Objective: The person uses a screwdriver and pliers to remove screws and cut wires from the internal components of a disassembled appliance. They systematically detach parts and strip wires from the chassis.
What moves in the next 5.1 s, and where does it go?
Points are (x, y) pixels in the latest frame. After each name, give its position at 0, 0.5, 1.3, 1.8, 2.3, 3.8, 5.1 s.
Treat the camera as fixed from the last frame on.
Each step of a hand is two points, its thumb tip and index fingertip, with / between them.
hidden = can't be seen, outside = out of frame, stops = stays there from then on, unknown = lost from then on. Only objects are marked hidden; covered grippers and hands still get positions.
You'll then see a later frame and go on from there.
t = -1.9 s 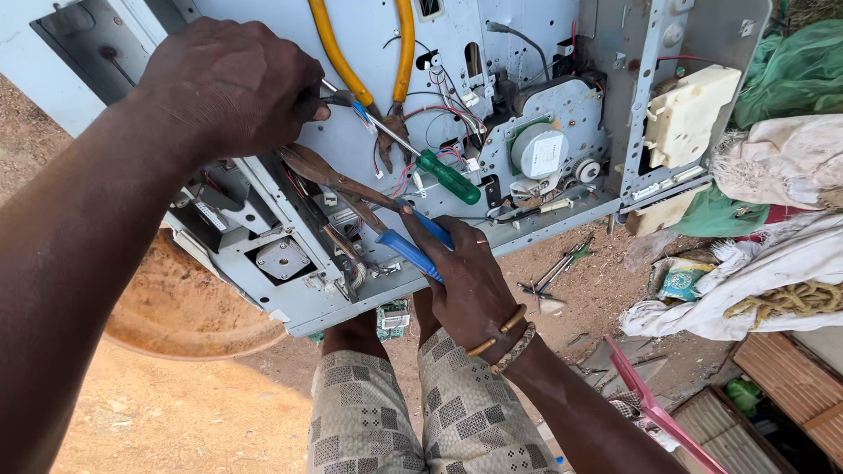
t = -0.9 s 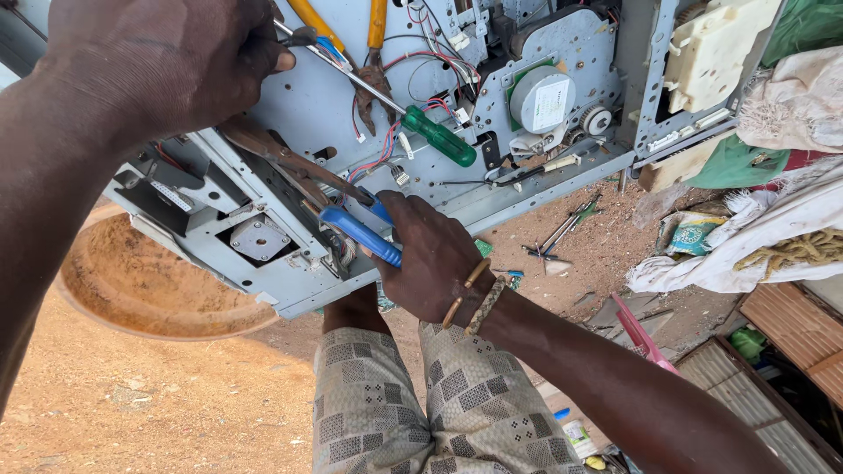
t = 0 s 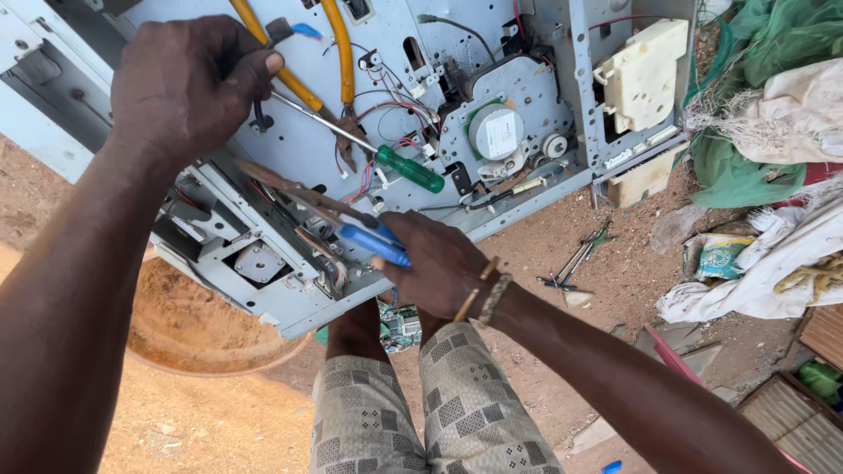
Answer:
blue-handled metal snips: (336, 216) (694, 278) (505, 317) (484, 299) (425, 268) (416, 253) (410, 279)
thick grey-sleeved multicolour wire bundle: (325, 257) (325, 257) (325, 320) (320, 333) (332, 244) hidden (337, 257)
left hand: (283, 57)/(257, 71) (498, 322)/(491, 301) (337, 355)/(322, 362) (315, 356)/(307, 367) (307, 231)/(295, 220) (314, 246)/(312, 231) (333, 226)/(330, 212)
right hand: (382, 265)/(389, 251) (643, 323)/(634, 296) (518, 368)/(511, 321) (547, 339)/(490, 281) (490, 289)/(430, 244) (497, 264)/(419, 229) (447, 301)/(449, 260)

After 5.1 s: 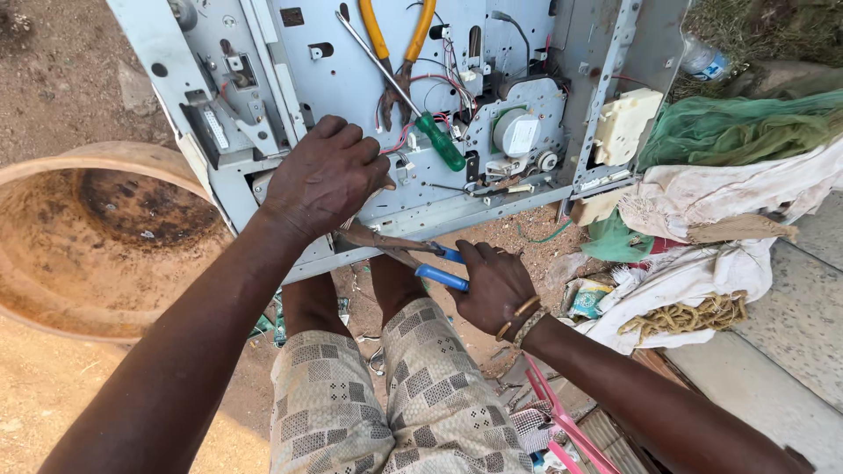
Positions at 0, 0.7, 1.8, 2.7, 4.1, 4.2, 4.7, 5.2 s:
blue-handled metal snips: (419, 254) (408, 241) (438, 245) (423, 246) (511, 278) (500, 287) (467, 302) (471, 278)
thick grey-sleeved multicolour wire bundle: (353, 217) (366, 173) (376, 151) (384, 159) hidden hidden hidden hidden
red and blue wire harness with grey sleeve: (395, 146) (395, 146) (395, 146) (395, 146) (395, 146) (395, 146) (395, 142) (383, 245)
left hand: (377, 180)/(375, 165) (457, 231)/(452, 228) (358, 186)/(357, 174) (371, 185)/(365, 164) (383, 228)/(387, 206) (385, 191)/(379, 171) (399, 159)/(381, 181) (370, 268)/(373, 245)
right hand: (453, 280)/(461, 242) (450, 255)/(450, 240) (499, 284)/(464, 226) (486, 283)/(445, 225) (499, 327)/(486, 305) (498, 331)/(482, 306) (480, 347)/(467, 322) (514, 311)/(490, 260)

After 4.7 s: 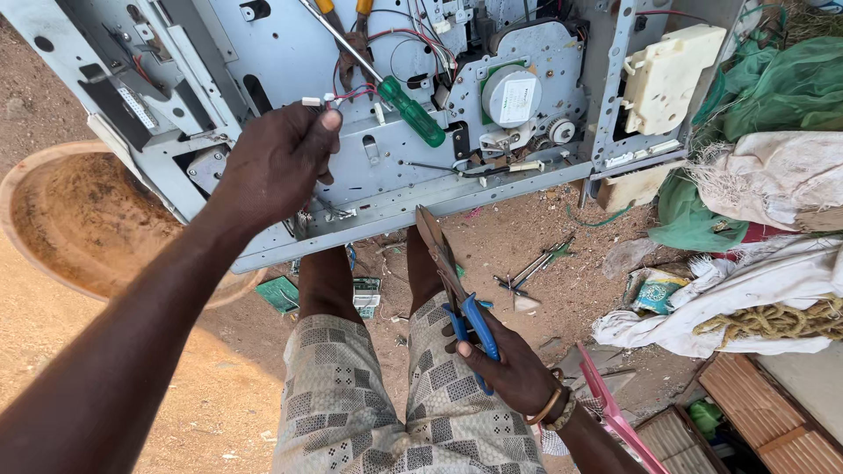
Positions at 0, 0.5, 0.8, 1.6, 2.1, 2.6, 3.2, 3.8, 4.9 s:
blue-handled metal snips: (454, 292) (448, 267) (425, 214) (458, 193) (427, 184) (426, 172) (404, 185) (450, 184) (394, 192)
red and blue wire harness with grey sleeve: (329, 111) (319, 230) (279, 95) (327, 120) (309, 112) (291, 118) (299, 115) (236, 104) (263, 104)
left hand: (345, 131)/(335, 158) (318, 255)/(316, 231) (287, 110)/(263, 109) (321, 213)/(313, 207) (304, 227)/(302, 205) (297, 237)/(301, 213) (324, 217)/(316, 205) (300, 151)/(318, 145) (321, 194)/(308, 179)
right hand: (461, 344)/(457, 315) (499, 307)/(468, 247) (495, 240)/(443, 193) (524, 207)/(461, 166) (494, 184)/(427, 157) (494, 172)/(423, 144) (465, 184)/(411, 157) (478, 243)/(476, 195) (469, 201)/(409, 164)

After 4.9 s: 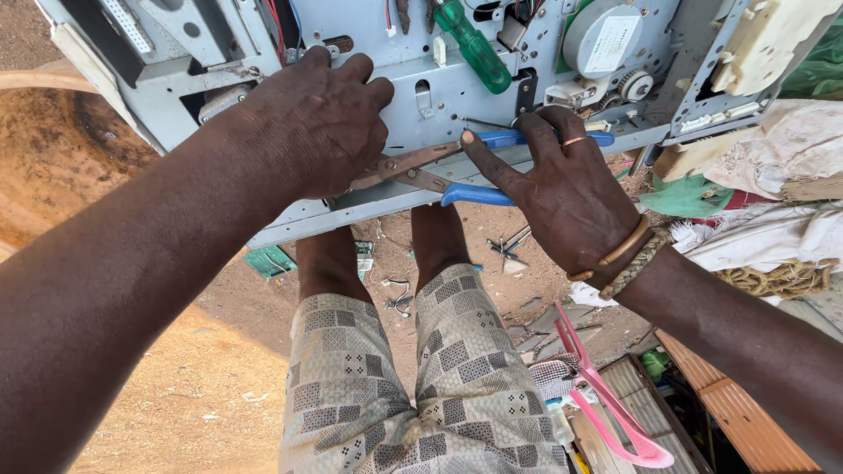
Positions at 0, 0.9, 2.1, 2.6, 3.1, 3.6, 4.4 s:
blue-handled metal snips: (445, 167) (576, 215) (539, 258) (539, 257) (545, 241) (579, 261) (606, 262)
red and blue wire harness with grey sleeve: (290, 50) (361, 194) (347, 98) outside hidden hidden hidden
left hand: (357, 168)/(338, 148) (440, 226)/(446, 210) (283, 58)/(300, 104) outside/(34, 143) (292, 348)/(264, 339) (501, 170)/(524, 141) (536, 151)/(541, 135)
right hand: (533, 180)/(468, 134) (558, 270)/(559, 242) (542, 308)/(538, 273) (534, 307)/(528, 287) (538, 301)/(530, 274) (559, 303)/(542, 286) (588, 309)/(567, 283)

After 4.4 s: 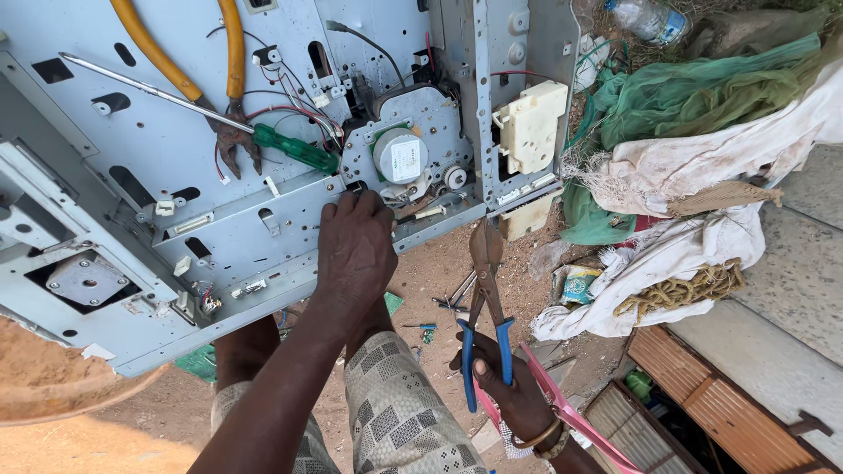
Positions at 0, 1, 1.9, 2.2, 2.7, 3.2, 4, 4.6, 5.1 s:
blue-handled metal snips: (486, 312) (540, 273) (563, 189) (538, 177) (523, 166) (510, 154) (503, 155) (525, 162) (539, 240)
thin grey and black sleeved cables: (402, 215) (412, 216) (409, 206) (409, 200) (409, 204) (408, 203) (406, 202) (409, 196) (411, 202)
left hand: (385, 234)/(389, 219) (439, 235)/(402, 224) (445, 216)/(427, 224) (427, 202)/(408, 220) (427, 203)/(406, 223) (429, 204)/(412, 216) (432, 200)/(414, 216) (426, 192)/(408, 214) (423, 188)/(402, 215)
right hand: (474, 361)/(462, 337) (551, 322)/(561, 274) (651, 202)/(566, 159) (619, 186)/(543, 149) (591, 160)/(530, 132) (564, 150)/(502, 130) (543, 138)/(498, 107) (568, 148)/(567, 119) (542, 271)/(538, 253)

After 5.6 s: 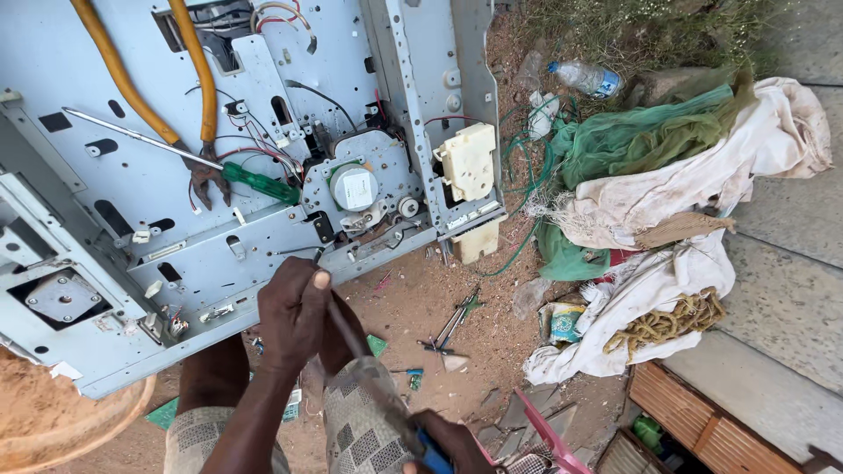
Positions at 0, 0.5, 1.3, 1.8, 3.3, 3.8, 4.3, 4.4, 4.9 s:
blue-handled metal snips: (395, 411) (444, 416) (403, 252) (378, 235) (340, 291) (375, 354) (423, 367) (431, 373) (445, 367)
thin grey and black sleeved cables: (329, 248) (303, 247) (303, 271) (295, 264) (189, 333) (159, 469) hidden hidden hidden
left hand: (334, 261)/(326, 285) (277, 232)/(280, 276) (252, 263)/(264, 289) (255, 257)/(268, 271) (104, 342)/(124, 380) (138, 455)/(151, 468) (396, 252)/(384, 225) (399, 237)/(399, 225) (384, 218)/(382, 212)
right hand: (410, 436)/(413, 410) (455, 465)/(443, 428) (448, 275)/(405, 235) (415, 243)/(379, 210) (359, 330)/(367, 328) (375, 394)/(379, 392) (423, 408)/(413, 398) (432, 410)/(420, 396) (448, 397)/(443, 376)

